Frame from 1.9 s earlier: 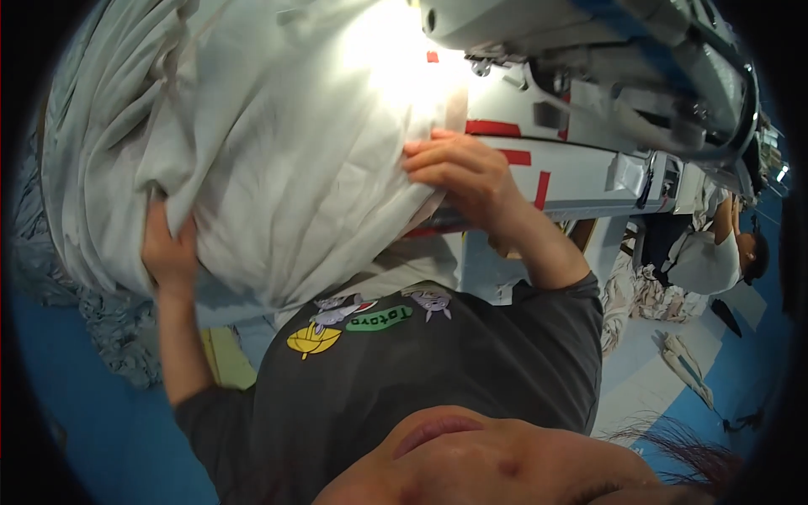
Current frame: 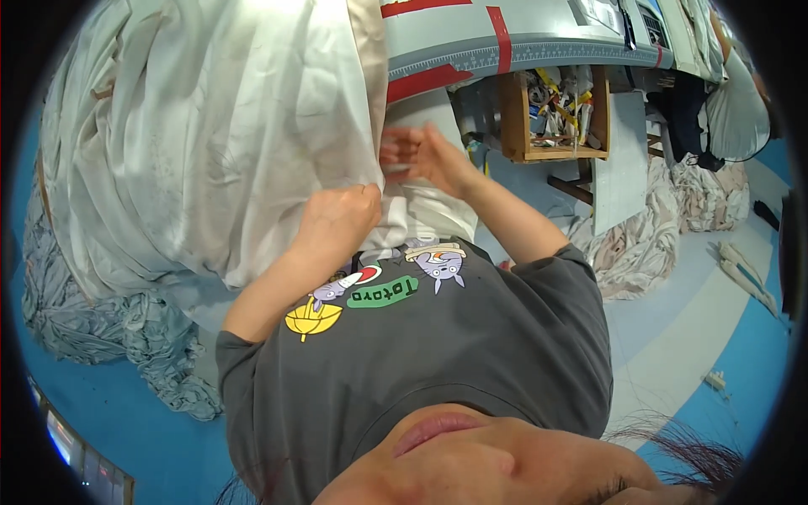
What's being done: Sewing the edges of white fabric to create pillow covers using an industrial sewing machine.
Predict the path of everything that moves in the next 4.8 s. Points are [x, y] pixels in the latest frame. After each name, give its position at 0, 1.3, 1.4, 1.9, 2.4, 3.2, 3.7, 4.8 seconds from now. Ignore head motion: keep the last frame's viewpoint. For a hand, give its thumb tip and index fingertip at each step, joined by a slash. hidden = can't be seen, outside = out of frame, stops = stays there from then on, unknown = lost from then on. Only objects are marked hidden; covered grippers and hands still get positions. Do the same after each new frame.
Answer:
large white fabric with beige backing: [240, 139] [243, 134] [249, 146] [256, 135] [266, 90] [261, 32] [226, 41] [217, 114]
left hand: [373, 201]/[360, 203] [240, 171]/[243, 165] [315, 186]/[318, 183] [393, 171]/[382, 171] outside unknown
right hand: [412, 125]/[390, 150] [377, 196]/[373, 201] [397, 216]/[407, 233] [418, 228]/[423, 220] [405, 147]/[393, 149] [388, 71]/[375, 71] [371, 23]/[362, 26] [324, 181]/[297, 146]

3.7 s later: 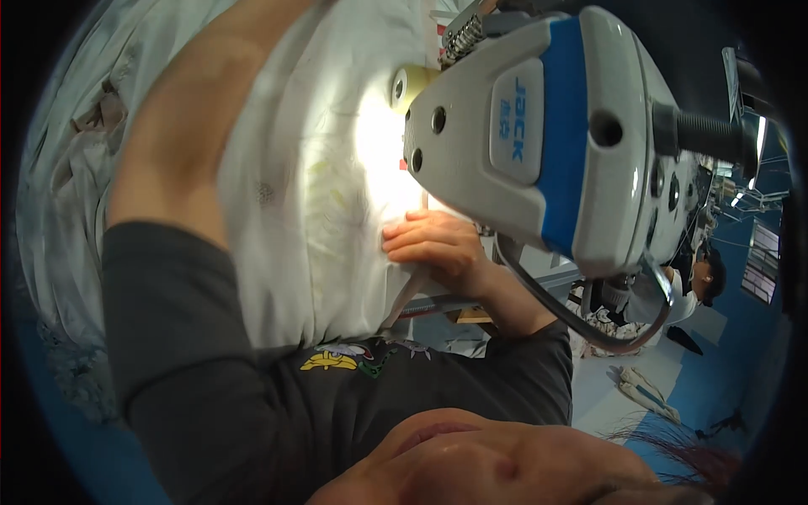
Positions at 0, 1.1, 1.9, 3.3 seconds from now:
large white fabric with beige backing: [265, 196] [243, 284] [228, 279] [289, 270]
left hand: outside [175, 228]/[166, 170] [347, 349]/[336, 354] [371, 122]/[376, 93]
right hand: [403, 257]/[395, 255] [346, 404]/[321, 360] [318, 369]/[332, 365] [379, 342]/[373, 340]

